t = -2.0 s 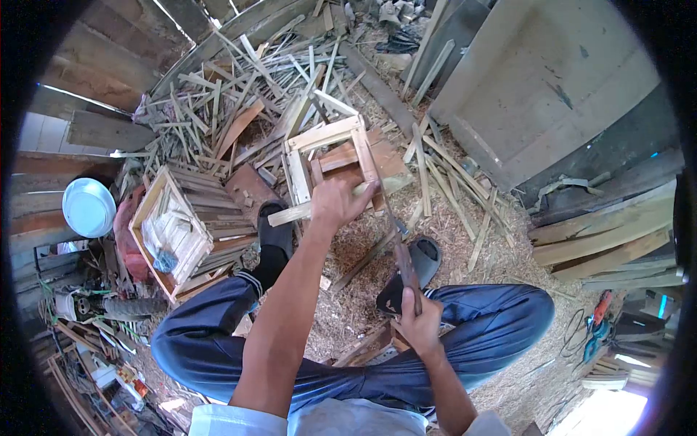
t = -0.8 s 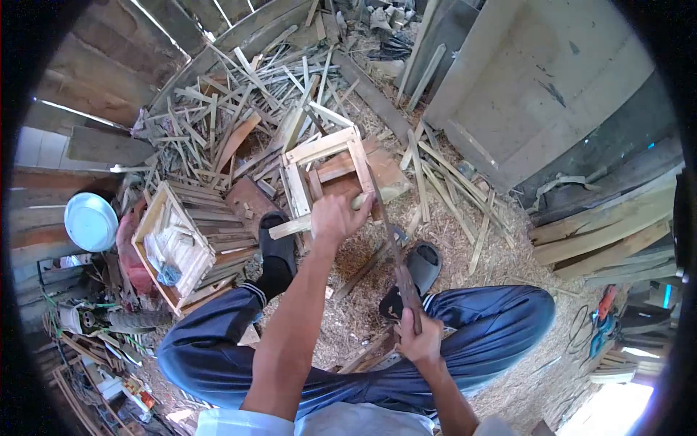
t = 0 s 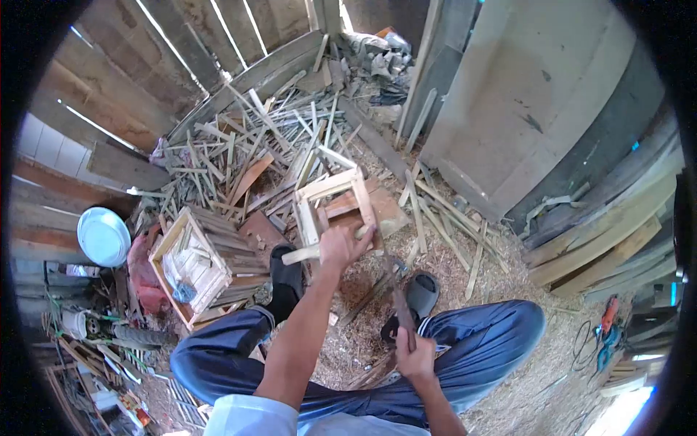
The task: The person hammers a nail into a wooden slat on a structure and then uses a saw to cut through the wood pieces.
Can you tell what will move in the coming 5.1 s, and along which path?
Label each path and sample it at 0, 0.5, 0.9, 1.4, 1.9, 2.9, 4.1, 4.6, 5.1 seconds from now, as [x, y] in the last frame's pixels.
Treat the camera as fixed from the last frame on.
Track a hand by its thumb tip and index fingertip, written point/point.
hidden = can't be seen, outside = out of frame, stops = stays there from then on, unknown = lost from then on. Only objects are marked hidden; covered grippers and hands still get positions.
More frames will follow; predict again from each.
hand saw: [396, 291] [392, 275] [394, 285] [384, 249] [378, 251] [392, 297] [393, 300] [385, 251] [383, 248]
left hand: [372, 225]/[358, 223] [374, 228]/[360, 225] [372, 227]/[359, 223] [373, 225]/[359, 221] [371, 240]/[361, 231] [373, 244]/[361, 226] [373, 242]/[362, 225] [374, 239]/[363, 223] [371, 236]/[361, 222]
right hand: [399, 321]/[400, 326] [397, 308]/[397, 317] [397, 318]/[398, 329] [389, 276]/[389, 287] [375, 287]/[379, 298] [397, 328]/[399, 341] [394, 327]/[396, 333] [391, 278]/[393, 293] [389, 283]/[391, 293]

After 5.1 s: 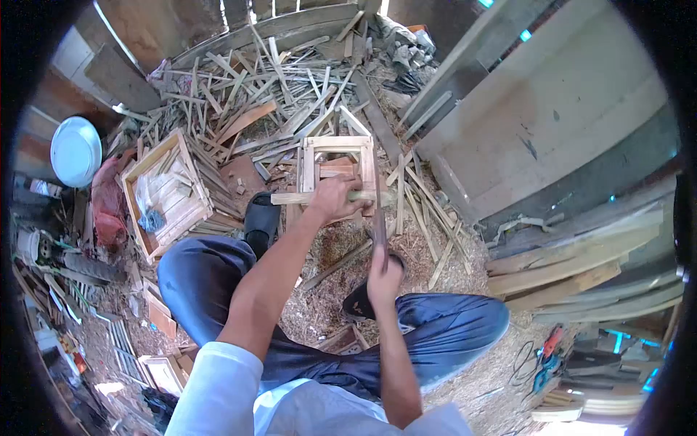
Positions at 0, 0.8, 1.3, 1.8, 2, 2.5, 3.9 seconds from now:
hand saw: [379, 214] [390, 197] [390, 211] [394, 231] [390, 204] [392, 240] [396, 235]
left hand: [367, 201]/[358, 186] [378, 193]/[366, 181] [373, 196]/[365, 177] [378, 202]/[371, 181] [380, 203]/[370, 186] [380, 198]/[371, 180] [377, 189]/[361, 174]
right hand: [379, 248]/[374, 260] [394, 225]/[387, 253] [393, 240]/[388, 262] [394, 260]/[388, 273] [394, 235]/[390, 253] [396, 263]/[388, 270] [401, 274]/[385, 295]

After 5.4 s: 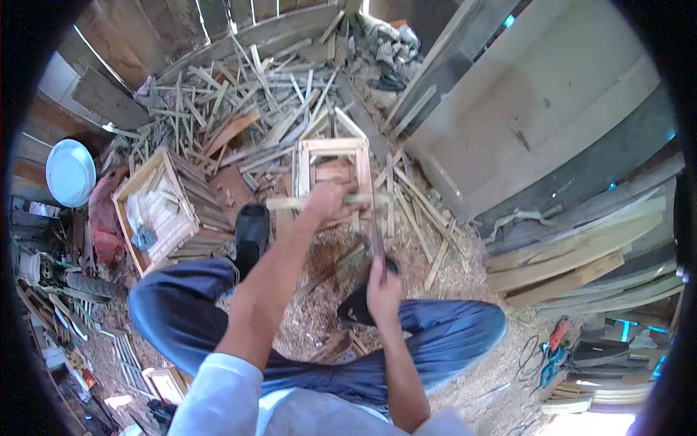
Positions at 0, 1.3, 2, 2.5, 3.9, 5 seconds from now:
hand saw: [376, 227] [384, 203] [379, 203] [386, 223] [354, 240] [382, 258]
pale wooden slat: [325, 201] [325, 199] [325, 200] [335, 192] [277, 199] [317, 221]
left hand: [363, 204]/[353, 186] [364, 200]/[353, 185] [364, 204]/[354, 188] [376, 194]/[365, 179] [294, 205]/[300, 181] [358, 215]/[345, 204]
right hand: [378, 258]/[373, 271] [398, 236]/[388, 261] [382, 229]/[378, 245] [383, 250]/[379, 268] [363, 293]/[357, 304] [392, 302]/[388, 312]

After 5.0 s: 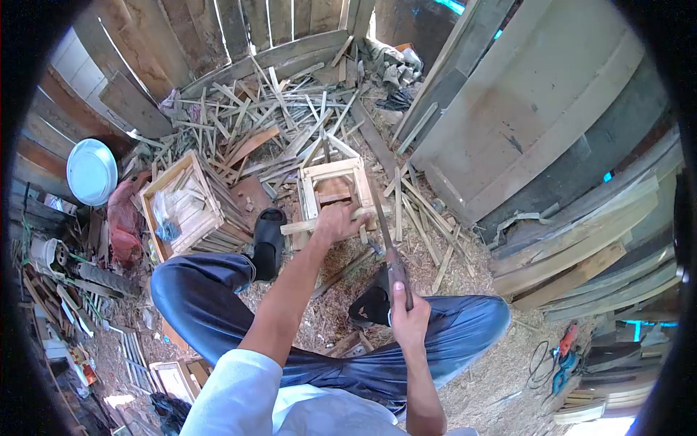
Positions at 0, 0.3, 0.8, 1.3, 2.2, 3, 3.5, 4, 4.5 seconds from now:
hand saw: [389, 244] [391, 244] [378, 209] [375, 205] [383, 211] [373, 236] [375, 237] [369, 214] [371, 212]
pale wooden slat: [331, 220] [331, 221] [330, 224] [329, 222] [336, 219] [318, 221] [317, 201] [312, 182] [323, 201]
left hand: [368, 214]/[356, 206] [369, 213]/[357, 206] [370, 213]/[359, 208] [368, 214]/[359, 208] [373, 202]/[363, 195] [352, 225]/[346, 207] [344, 213]/[341, 197] [338, 185]/[336, 169] [354, 202]/[346, 187]
right hand: [398, 283]/[396, 296] [403, 278]/[404, 301] [387, 230]/[390, 255] [383, 215]/[390, 243] [388, 236]/[392, 257] [384, 272]/[371, 290] [387, 277]/[380, 295] [378, 250]/[373, 264] [382, 242]/[374, 258]

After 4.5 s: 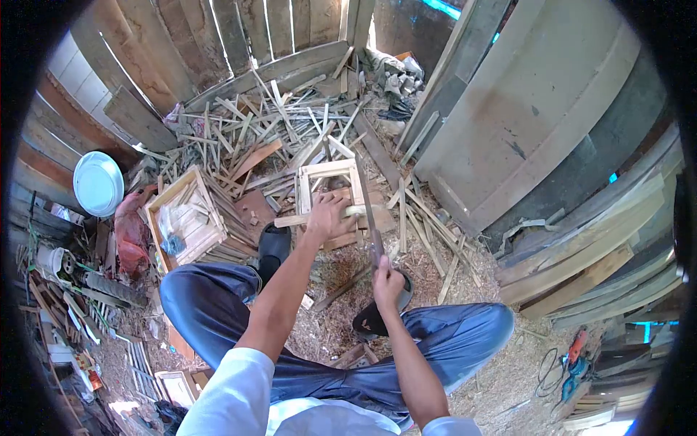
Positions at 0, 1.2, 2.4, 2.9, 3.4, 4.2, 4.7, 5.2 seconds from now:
hand saw: [372, 226] [379, 232] [387, 232] [383, 230] [385, 220] [380, 203] [396, 224] [391, 246]
left hand: [356, 215]/[348, 200] [368, 201]/[353, 198] [373, 220]/[359, 206] [373, 222]/[359, 205] [375, 222]/[362, 207] [373, 217]/[360, 209] stops
right hand: [384, 256]/[376, 271] [380, 256]/[382, 269] [394, 272]/[390, 289] [395, 260]/[387, 285] [395, 242]/[395, 269] [386, 212]/[389, 237] [415, 252]/[402, 275] [397, 278]/[392, 299]

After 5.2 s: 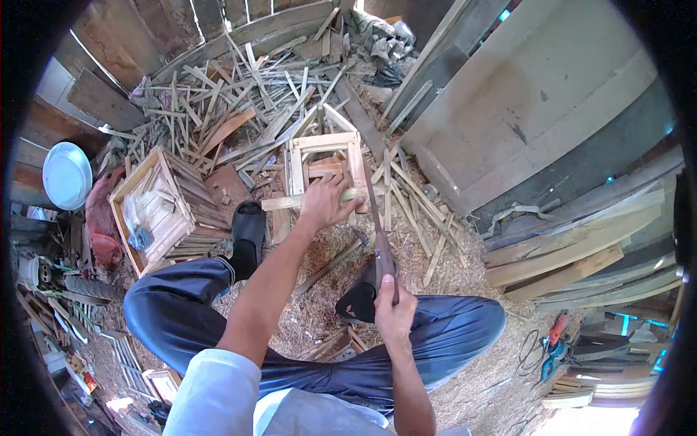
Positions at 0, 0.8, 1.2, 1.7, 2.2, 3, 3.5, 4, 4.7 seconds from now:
hand saw: [380, 237] [374, 220] [374, 214] [372, 204] [380, 208] [375, 228] [373, 229] [375, 223] [382, 206]
right hand: [388, 275]/[381, 294] [371, 252]/[368, 263] [374, 237]/[374, 259] [373, 227]/[372, 258] [375, 241]/[367, 259] [380, 257]/[377, 266] [376, 260]/[371, 263] [379, 249]/[376, 258] [382, 231]/[382, 250]

